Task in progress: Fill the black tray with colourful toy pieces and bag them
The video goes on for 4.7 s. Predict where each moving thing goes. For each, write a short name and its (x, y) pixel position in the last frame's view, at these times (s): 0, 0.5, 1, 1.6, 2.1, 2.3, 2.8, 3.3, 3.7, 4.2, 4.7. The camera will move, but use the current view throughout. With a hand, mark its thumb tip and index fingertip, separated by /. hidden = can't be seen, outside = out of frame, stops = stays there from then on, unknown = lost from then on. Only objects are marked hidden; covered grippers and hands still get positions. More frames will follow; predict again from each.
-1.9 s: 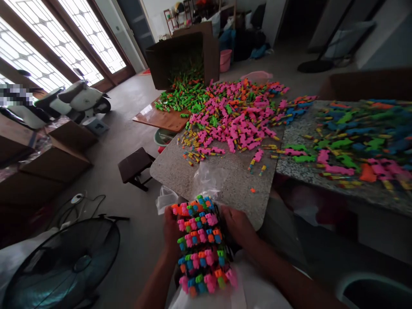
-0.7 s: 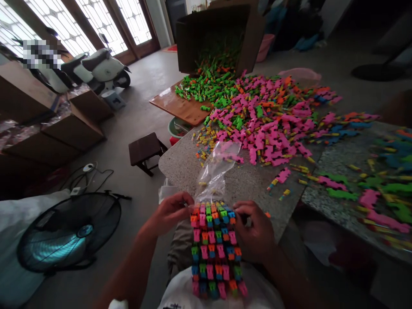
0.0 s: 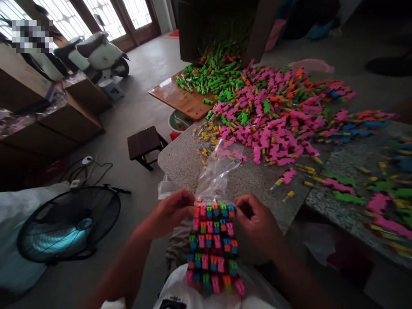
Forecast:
black tray filled with colourful toys: (214, 246) (214, 245) (216, 243) (214, 240) (216, 237) (216, 232) (218, 229) (224, 227) (222, 225) (216, 226) (218, 214)
clear plastic bag: (216, 174) (219, 172) (221, 171) (221, 180) (221, 182) (222, 181) (220, 184) (224, 183) (222, 186) (214, 195) (216, 190)
left hand: (193, 208)/(194, 206) (195, 202)/(193, 206) (193, 222)/(194, 221) (192, 238)/(195, 239) (191, 235)/(192, 238) (190, 230)/(192, 234) (192, 241)/(194, 243) (197, 238)/(199, 241) (194, 242)/(198, 243) (190, 257)/(193, 257) (191, 228)/(192, 231)
right hand: (234, 207)/(234, 207) (240, 210)/(239, 212) (245, 226)/(241, 228) (239, 234)/(235, 236) (243, 245)/(238, 248) (244, 242)/(239, 245) (246, 247)/(242, 249) (251, 248)/(247, 247) (252, 247)/(248, 249) (248, 254)/(240, 252) (247, 229)/(242, 229)

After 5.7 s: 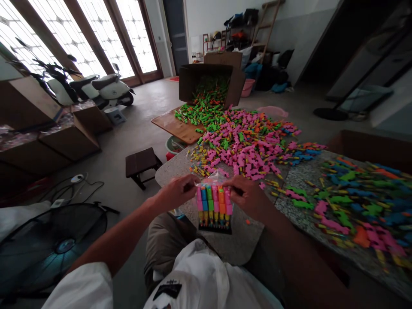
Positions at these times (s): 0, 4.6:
left hand: (195, 189)/(199, 186) (207, 197)/(200, 181)
right hand: (231, 190)/(222, 188) (287, 238)/(287, 233)

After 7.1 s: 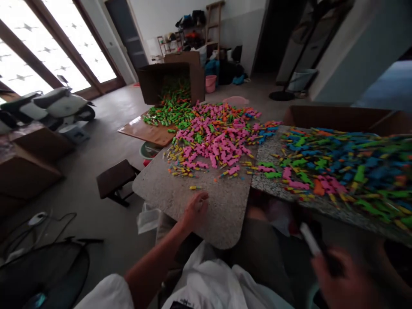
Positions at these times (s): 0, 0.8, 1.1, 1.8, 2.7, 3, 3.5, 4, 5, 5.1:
black slotted tray: hidden (205, 213) (204, 213) (204, 218) (204, 215) (203, 216) (193, 204) stops
pink toy gun: hidden (200, 167) (200, 166) (200, 184) (191, 188) (189, 187) (176, 181) stops
pink toy gun: hidden hidden hidden hidden hidden hidden hidden (198, 168) (193, 184) (193, 185)
left hand: (205, 201)/(207, 195) (191, 195)/(194, 188) (182, 184)/(184, 177) (193, 198)/(196, 194) (194, 208)/(192, 196) (194, 206)/(192, 194) (191, 203)/(190, 191) (186, 197)/(186, 187) stops

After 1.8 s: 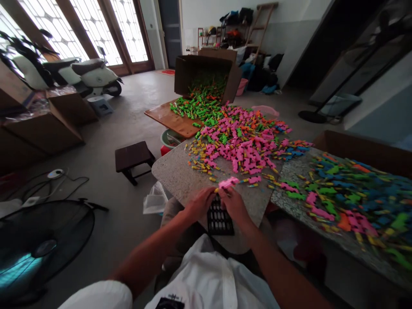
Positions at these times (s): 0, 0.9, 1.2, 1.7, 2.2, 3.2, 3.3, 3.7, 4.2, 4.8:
black slotted tray: (220, 215) (219, 213) (219, 214) (212, 200) stops
pink toy gun: (228, 183) (215, 184) (213, 182) (203, 173) stops
pink toy gun: hidden hidden hidden hidden (223, 166) (214, 180) (213, 181) (212, 180) stops
left hand: (214, 194)/(217, 190) (209, 203)/(209, 192) (208, 202)/(209, 190) (206, 197)/(208, 186) (203, 191)/(203, 181) (203, 193)/(203, 181) stops
right hand: (221, 188)/(220, 185) (210, 191)/(209, 191) (210, 190)/(209, 191) (218, 177)/(214, 177) (218, 175)/(219, 176) (210, 189)/(209, 188) (209, 189)/(209, 190) (207, 189)/(207, 189) (217, 172)/(213, 172) (220, 160)/(219, 160)

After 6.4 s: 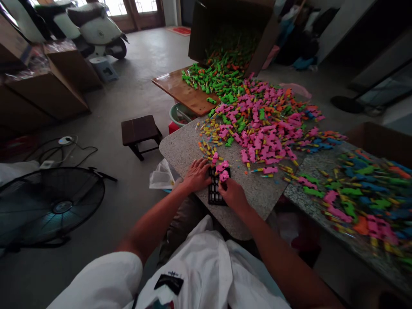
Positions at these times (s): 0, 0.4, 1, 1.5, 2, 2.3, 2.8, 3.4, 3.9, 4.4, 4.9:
pink toy gun: hidden hidden hidden hidden (244, 156) (242, 157) (241, 185) (222, 181) (219, 178) stops
pink toy gun: hidden hidden hidden hidden hidden hidden hidden hidden (253, 151) (243, 156) (232, 162)
left hand: (210, 179)/(213, 166) (210, 178)/(212, 169) (219, 174)/(220, 171) (219, 173)/(220, 173) (217, 175)/(218, 169) (216, 174)/(217, 170) (212, 172)/(214, 171) stops
right hand: (220, 184)/(219, 184) (229, 177)/(224, 172) (220, 165)/(217, 160) (219, 166)/(216, 159) (248, 164)/(249, 165) (248, 167)/(248, 170) (226, 188)/(224, 187) (216, 189)/(216, 188) (251, 156)/(253, 153) (249, 159)/(244, 157) (241, 163)/(238, 158)

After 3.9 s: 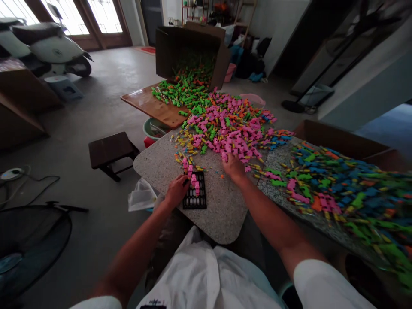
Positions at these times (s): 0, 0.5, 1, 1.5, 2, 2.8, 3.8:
pink toy gun: (225, 157) (217, 162) (210, 169) (210, 168) (202, 178) stops
pink toy gun: hidden hidden hidden (221, 164) (226, 175) (223, 196) (205, 203)
left hand: (189, 181)/(191, 181) (189, 182)/(191, 180) (189, 182)/(191, 181) (179, 181)/(181, 174) (208, 209)/(207, 207) (182, 198)/(183, 196) (187, 199)/(190, 189)
right hand: (224, 161)/(226, 158) (223, 165)/(219, 163) (218, 169)/(215, 164) (222, 167)/(223, 162) (228, 187)/(231, 183) (208, 206)/(206, 205) (207, 199)/(203, 197)

